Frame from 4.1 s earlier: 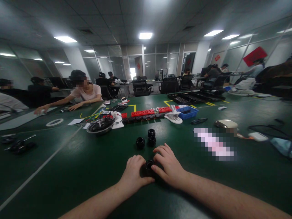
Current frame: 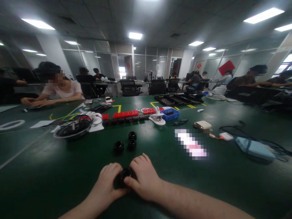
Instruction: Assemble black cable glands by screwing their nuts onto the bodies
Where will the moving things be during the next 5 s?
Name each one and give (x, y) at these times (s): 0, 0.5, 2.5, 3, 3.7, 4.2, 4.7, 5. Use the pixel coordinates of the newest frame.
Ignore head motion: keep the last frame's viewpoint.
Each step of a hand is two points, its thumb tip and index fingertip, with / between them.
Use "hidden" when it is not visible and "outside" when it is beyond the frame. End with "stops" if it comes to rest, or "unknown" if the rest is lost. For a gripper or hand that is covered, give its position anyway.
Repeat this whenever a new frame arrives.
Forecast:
black cable gland with nut: (125, 178) (123, 180) (124, 180) (125, 180) (126, 179) (126, 178) (120, 182) (121, 182)
left hand: (129, 186)/(123, 177) (129, 190)/(122, 178) (122, 185)/(126, 174) unknown
right hand: (123, 180)/(131, 173) (119, 180)/(127, 166) (119, 193)/(126, 172) (192, 140)/(189, 136) (179, 152)/(179, 159) (118, 185)/(124, 165) (124, 185)/(114, 178) (126, 191)/(117, 188)

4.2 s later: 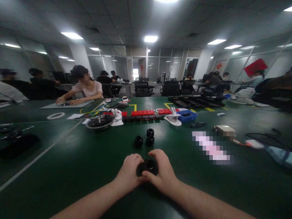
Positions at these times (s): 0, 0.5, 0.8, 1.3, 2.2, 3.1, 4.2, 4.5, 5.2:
black cable gland with nut: (149, 167) (144, 169) (145, 169) (147, 168) (146, 168) (147, 167) (146, 167) (145, 169) (142, 172)
right hand: (144, 171)/(148, 156) (150, 172)/(141, 164) (151, 176)/(144, 173) (153, 171)/(151, 175) (150, 165)/(153, 163) (191, 133)/(196, 131) (165, 147)/(165, 140) (145, 173)/(144, 163) (150, 179)/(141, 173)

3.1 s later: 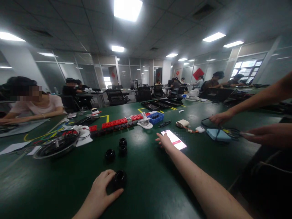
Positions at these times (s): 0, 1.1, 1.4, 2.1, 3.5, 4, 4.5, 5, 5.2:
black cable gland with nut: (119, 180) (119, 181) (115, 183) (112, 188) (118, 181) (115, 185) (113, 188) (113, 187) (115, 182)
left hand: (120, 187)/(119, 176) (121, 187)/(119, 177) (116, 188)/(119, 179) (115, 189)/(119, 181) (122, 189)/(118, 179) (118, 191)/(119, 179) (119, 192)/(119, 179) (121, 190)/(120, 178) (120, 189)/(118, 183)
right hand: (157, 133)/(161, 131) (133, 153)/(134, 146) (114, 188)/(113, 177) (118, 192)/(108, 190) (118, 185)/(118, 170) (120, 186)/(111, 178) (117, 195)/(105, 187) (119, 201)/(106, 195) (121, 193)/(113, 189)

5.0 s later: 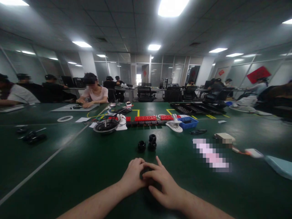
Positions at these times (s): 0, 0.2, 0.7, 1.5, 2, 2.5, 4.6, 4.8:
black cable gland with nut: (146, 174) (148, 171) (150, 169) stops
left hand: (150, 180)/(150, 169) (150, 179)/(148, 172) (151, 179)/(148, 170) (151, 180)/(149, 169) (153, 186)/(151, 164) (152, 180)/(151, 164) (150, 182)/(146, 152) (150, 182)/(146, 152)
right hand: (153, 189)/(143, 178) (155, 183)/(148, 176) (153, 173)/(153, 164) (138, 194)/(116, 210) unknown

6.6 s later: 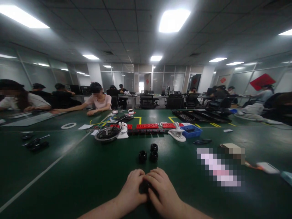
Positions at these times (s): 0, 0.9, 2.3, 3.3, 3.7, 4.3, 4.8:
black cable gland with nut: (145, 187) (149, 185) (149, 187) (148, 189) (145, 190) (144, 190) (151, 187)
right hand: (153, 190)/(143, 181) (149, 192)/(149, 178) (150, 194)/(148, 174) (148, 193)/(146, 179) (154, 196)/(142, 186) (155, 204)/(144, 193) (148, 196)/(152, 177)

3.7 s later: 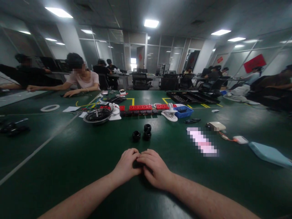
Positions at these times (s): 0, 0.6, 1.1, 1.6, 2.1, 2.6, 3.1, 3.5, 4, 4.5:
black cable gland with nut: (139, 165) (138, 165) (144, 162) (142, 163) (144, 162) (142, 163) (141, 164) stops
right hand: (147, 169)/(136, 162) (148, 175)/(138, 168) (141, 169)/(145, 154) (145, 168)/(140, 157) (143, 169)/(141, 153) (144, 167)/(140, 158) (146, 170)/(139, 158) (147, 174)/(138, 160) (147, 177)/(136, 163) (147, 179)/(135, 166)

